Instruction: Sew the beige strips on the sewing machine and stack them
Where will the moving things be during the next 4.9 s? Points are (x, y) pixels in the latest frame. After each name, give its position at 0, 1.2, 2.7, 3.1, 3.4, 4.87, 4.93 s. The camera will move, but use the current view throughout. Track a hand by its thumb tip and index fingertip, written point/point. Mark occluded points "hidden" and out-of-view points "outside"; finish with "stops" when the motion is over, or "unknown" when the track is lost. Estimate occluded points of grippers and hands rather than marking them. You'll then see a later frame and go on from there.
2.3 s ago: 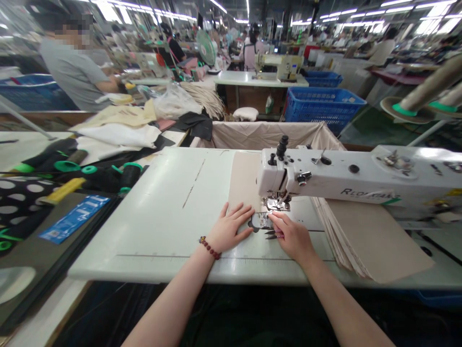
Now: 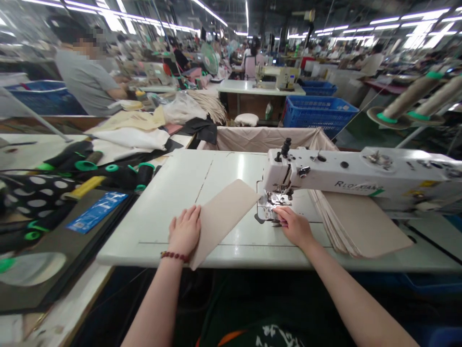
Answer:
beige fabric strip: (218, 218) (243, 243) (206, 234) (231, 244) (232, 236) (219, 221) (213, 226)
small thread snips: (279, 224) (304, 275) (283, 269) (254, 266) (284, 246) (270, 232) (266, 233)
left hand: (201, 218)/(203, 207) (284, 268)/(288, 269) (190, 279)/(214, 252) (209, 285)/(221, 274) (193, 264)/(195, 258) (155, 249)/(158, 236) (167, 270)/(176, 255)
right hand: (286, 222)/(274, 210) (303, 279)/(304, 280) (280, 266)/(273, 257) (262, 264)/(248, 252) (282, 248)/(273, 235) (273, 232)/(260, 225) (270, 233)/(256, 223)

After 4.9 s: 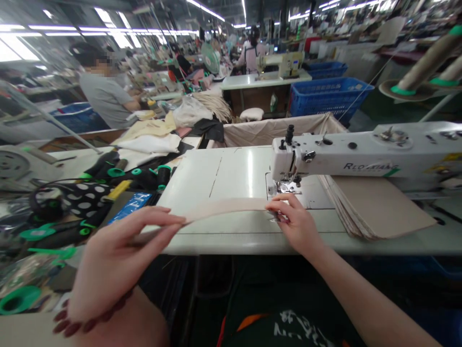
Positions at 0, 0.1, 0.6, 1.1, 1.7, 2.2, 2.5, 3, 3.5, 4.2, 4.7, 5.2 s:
beige fabric strip: (228, 205) (224, 211) (218, 218) (187, 199) (181, 202) stops
beige fabric strip: (379, 203) (379, 203) (379, 203) (379, 203) (369, 218) (271, 256) (247, 244) (251, 250) (267, 238) (267, 234) stops
small thread snips: (279, 217) (275, 218) (344, 255) (390, 244) (385, 296) (329, 201) (317, 200) (277, 207) (284, 210) stops
left hand: (178, 230)/(179, 221) (189, 247)/(195, 236) (223, 226)/(226, 211) (192, 205)/(194, 196) (296, 207)/(308, 210) (261, 230)/(259, 221) (237, 224)/(235, 206) (249, 236)/(256, 219) (272, 222)/(273, 206) (273, 217)/(275, 199) (273, 216)/(275, 198) (270, 211)/(273, 199)
right hand: (282, 217)/(268, 210) (279, 218)/(265, 209) (330, 249)/(321, 236) (391, 240)/(376, 215) (372, 273)/(355, 262) (338, 200)/(328, 195) (321, 202)/(313, 195) (280, 206)/(273, 193) (289, 209)/(279, 197) stops

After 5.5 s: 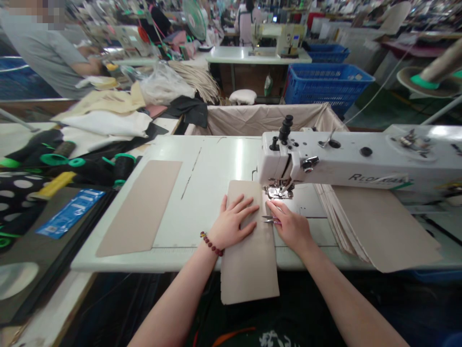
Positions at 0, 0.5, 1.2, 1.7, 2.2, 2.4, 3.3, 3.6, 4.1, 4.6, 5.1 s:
beige fabric strip: (249, 239) (249, 222) (247, 198) (245, 183) (245, 174) (245, 170) (245, 167) (245, 168) (244, 168) (207, 251) (220, 250)
small thread snips: (272, 220) (272, 219) (272, 220) (272, 220) (273, 220) (273, 220) (273, 220) (273, 220) (272, 218) (280, 219) (309, 256)
left hand: (254, 223)/(260, 208) (255, 223)/(261, 208) (254, 223)/(260, 208) (254, 223)/(260, 208) (257, 221)/(261, 203) (258, 217)/(260, 197) (257, 213)/(259, 193) (257, 213)/(259, 194) (258, 213)/(256, 191) (208, 240)/(213, 222) (255, 255)/(260, 238)
right hand: (277, 216)/(268, 202) (278, 217)/(268, 202) (278, 217)/(268, 202) (279, 218)/(268, 202) (279, 218)/(269, 202) (279, 217)/(269, 203) (279, 218)/(268, 203) (279, 218)/(268, 203) (278, 218)/(269, 204) (286, 223)/(274, 210) (306, 260)/(303, 250)

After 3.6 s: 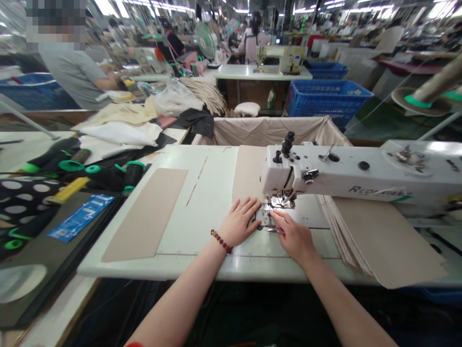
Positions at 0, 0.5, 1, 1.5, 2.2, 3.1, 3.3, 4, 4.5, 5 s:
beige fabric strip: (249, 177) (248, 178) (210, 260) (224, 261) (230, 259) (233, 252) (223, 267) (215, 256) (154, 271) (162, 278)
small thread snips: (276, 229) (275, 228) (282, 228) (312, 268) (297, 285) (311, 282) (304, 284) (268, 304) (282, 327) (291, 309)
left hand: (260, 222)/(262, 203) (261, 222)/(260, 200) (211, 248)/(217, 229) (257, 264)/(263, 248) (285, 281)/(285, 281) (236, 245)/(231, 220) (230, 247)/(222, 235) (197, 242)/(193, 232) (189, 247)/(205, 231) (197, 255)/(211, 239)
right hand: (282, 227)/(271, 212) (281, 227)/(271, 213) (289, 232)/(276, 219) (309, 272)/(305, 261) (299, 295)/(300, 297) (304, 285)/(309, 283) (296, 285)/(306, 294) (251, 311)/(249, 308) (263, 335)/outside (273, 312)/(271, 317)

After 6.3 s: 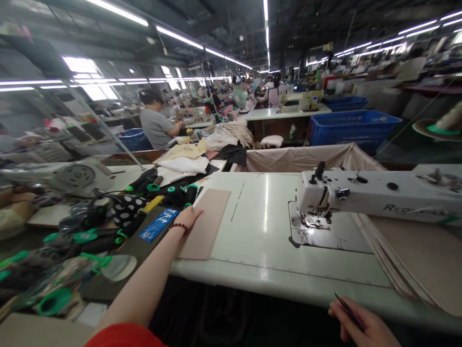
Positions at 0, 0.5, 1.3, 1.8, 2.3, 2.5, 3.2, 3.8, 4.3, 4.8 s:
beige fabric strip: (422, 256) (422, 256) (422, 256) (428, 273) (307, 294) (276, 285) (280, 273) (294, 276) (294, 276) (293, 272)
small thread snips: hidden hidden (457, 304) outside (380, 242) (352, 238) (308, 236) (310, 239) stops
left hand: (203, 211)/(196, 214) (203, 211)/(195, 214) (335, 242)/(340, 241) (386, 228)/(389, 231) (297, 274)/(295, 258) (266, 255)/(255, 230) (289, 272)/(292, 247) (304, 257)/(303, 231) (303, 256)/(303, 230) (298, 247)/(300, 231)

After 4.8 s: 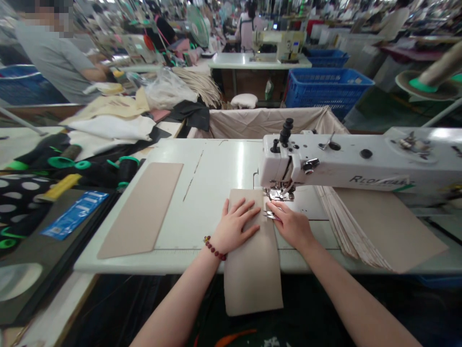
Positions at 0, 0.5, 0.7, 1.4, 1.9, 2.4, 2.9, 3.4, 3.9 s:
beige fabric strip: (252, 250) (251, 238) (250, 231) (249, 207) (247, 191) (247, 181) (247, 170) stops
left hand: (258, 227)/(261, 209) (256, 225)/(261, 211) (256, 225)/(261, 211) (256, 225)/(261, 212) (256, 227)/(261, 213) (257, 226)/(262, 210) (258, 213)/(260, 195) stops

